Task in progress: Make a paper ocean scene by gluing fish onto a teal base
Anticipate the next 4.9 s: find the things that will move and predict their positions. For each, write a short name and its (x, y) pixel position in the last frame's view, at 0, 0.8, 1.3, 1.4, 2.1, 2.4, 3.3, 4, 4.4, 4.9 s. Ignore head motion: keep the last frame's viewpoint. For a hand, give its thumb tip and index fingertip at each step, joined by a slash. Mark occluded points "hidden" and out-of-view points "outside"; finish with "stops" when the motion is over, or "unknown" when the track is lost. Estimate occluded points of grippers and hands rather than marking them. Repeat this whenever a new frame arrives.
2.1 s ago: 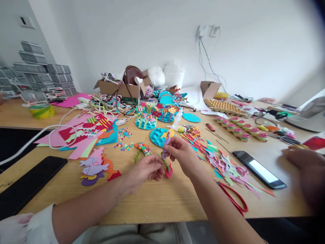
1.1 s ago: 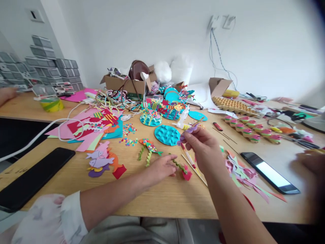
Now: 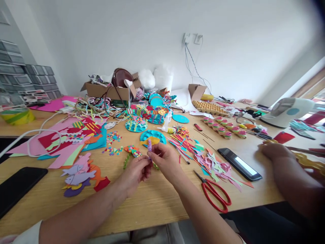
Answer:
yellow spotted paper fish on purple coil: (151, 144) (157, 139) (143, 140) (141, 143) (143, 142) (141, 145) (135, 145) (115, 148) (122, 152) (124, 154)
red paper fish on green coil: (166, 173) (166, 173) (166, 173) (166, 173) (166, 173) (166, 173) (166, 173) (162, 170) (166, 165) (165, 159)
left hand: (153, 158)/(151, 163) (146, 158)/(147, 159) (148, 161)/(144, 158) (147, 160)/(144, 157) (147, 158)/(145, 161) (145, 161)/(143, 164) (136, 157)/(134, 155) (122, 165)/(118, 163) (118, 167)/(118, 168) (119, 164)/(117, 166)
right hand: (148, 153)/(149, 153) (148, 153)/(151, 152) (142, 157)/(145, 156) (141, 157)/(145, 157) (142, 156)/(145, 156) (141, 158)/(144, 160) (132, 154)/(133, 156) (168, 170)/(167, 170) (171, 166)/(168, 169) (162, 155)/(165, 156)

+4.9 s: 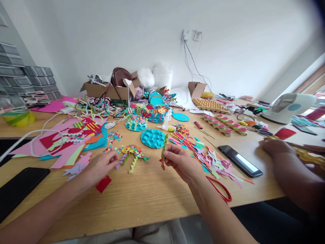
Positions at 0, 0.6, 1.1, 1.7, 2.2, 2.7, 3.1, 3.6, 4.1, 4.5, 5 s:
yellow spotted paper fish on purple coil: (125, 153) (132, 156) (131, 157) (130, 161) (124, 159) stops
red paper fish on green coil: (164, 157) (145, 154) (149, 158) (142, 176) (138, 176) (148, 169) (154, 163) (152, 139) (156, 134) (152, 132) (138, 132)
left hand: (120, 163)/(118, 165) (135, 158)/(137, 161) (129, 161)/(132, 154) (128, 153)/(131, 149) (129, 150)/(133, 143) (132, 147)/(135, 143) (142, 153)/(145, 152) (149, 153)/(145, 157) (143, 154)/(143, 160) (145, 155)/(144, 161) (144, 158)/(140, 163)
right hand: (162, 152)/(165, 154) (145, 150)/(149, 151) (152, 154)/(153, 151) (144, 176)/(146, 172) (138, 178)/(142, 174) (149, 164)/(150, 161) (150, 155)/(147, 158) (139, 151)/(146, 151) (143, 146)/(151, 147) (141, 149)/(147, 149) (142, 154)/(143, 155)

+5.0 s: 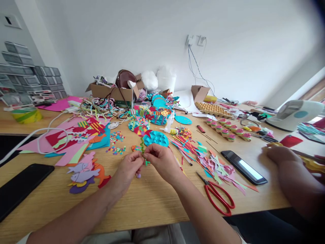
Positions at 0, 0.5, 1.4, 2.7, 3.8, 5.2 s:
red paper fish on green coil: (142, 134) (148, 131) (152, 144) (145, 144) (196, 168) (194, 166)
teal round base with paper wave loops: (156, 140) (156, 140) (156, 140) (156, 140) (156, 140) (158, 131)
left hand: (146, 159)/(143, 165) (149, 156)/(146, 162) (144, 160)/(141, 164) (147, 160)/(143, 164) (131, 154)/(130, 156) (141, 127)/(143, 125)
right hand: (145, 155)/(145, 157) (146, 153)/(148, 155) (143, 157)/(147, 162) (145, 159)/(144, 162) (195, 160)/(195, 164) (168, 125)/(169, 129)

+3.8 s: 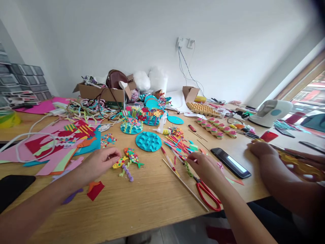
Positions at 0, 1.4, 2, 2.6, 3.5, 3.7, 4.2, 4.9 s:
teal round base with paper wave loops: (148, 142) (150, 133) (160, 134) (151, 180) (163, 203) (158, 199) (152, 194) (152, 194)
left hand: (122, 157)/(122, 160) (133, 129)/(135, 127) (137, 137)/(140, 136) (138, 165)/(141, 155) (128, 185)/(136, 185) (125, 189)/(135, 186) (118, 184)/(133, 183) (139, 232)/(150, 227)
right hand: (187, 159)/(187, 163) (161, 126)/(162, 129) (173, 142)/(173, 143) (174, 187)/(166, 183) (182, 211)/(181, 190) (177, 210)/(178, 199) (180, 197)/(181, 201) (187, 163)/(190, 168)

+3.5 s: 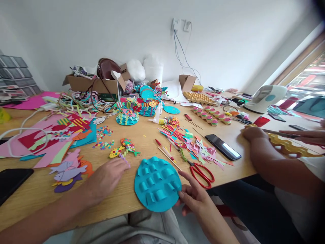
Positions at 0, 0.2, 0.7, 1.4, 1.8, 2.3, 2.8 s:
red paper fish on green coil: (181, 152) (181, 152) (181, 152) (181, 148) (184, 152) (152, 137) (132, 145)
teal round base with paper wave loops: (157, 184) (153, 181) (148, 178) (147, 177) stops
left hand: (125, 171)/(133, 171) (122, 175)/(132, 173) (115, 171)/(129, 169) (135, 209)/(146, 205) (134, 203)/(146, 204) (148, 158)/(149, 151) (140, 153)/(140, 154)
right hand: (175, 190)/(175, 173) (171, 190)/(172, 181) (174, 179)/(175, 183) (182, 150)/(185, 154) (185, 147)/(185, 152) (156, 150)/(157, 155) (142, 160)/(142, 160)

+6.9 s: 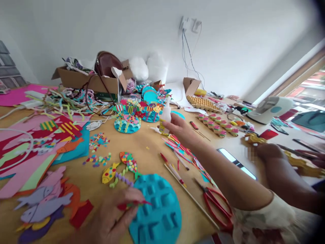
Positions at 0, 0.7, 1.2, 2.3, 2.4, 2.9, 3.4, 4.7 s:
red paper fish on green coil: (133, 204) outside (121, 225) (127, 216) (127, 216) (133, 219) stops
translucent white glue bottle: (166, 117) (194, 182) (191, 179) (164, 178) (163, 178) (163, 179) (161, 178) (158, 182)
left hand: (132, 213)/(140, 208) outside (128, 232)/(138, 233) (129, 231)/(132, 235) (129, 232)/(132, 236) (132, 235)/(136, 234) (131, 234)/(140, 230) (132, 233)/(134, 243)
right hand: (161, 123)/(160, 121) (201, 191)/(197, 175) (200, 185)/(192, 170) (155, 189)/(161, 174) (155, 189)/(160, 176) (155, 189)/(161, 179) (152, 188)/(158, 179) (149, 192)/(157, 184)

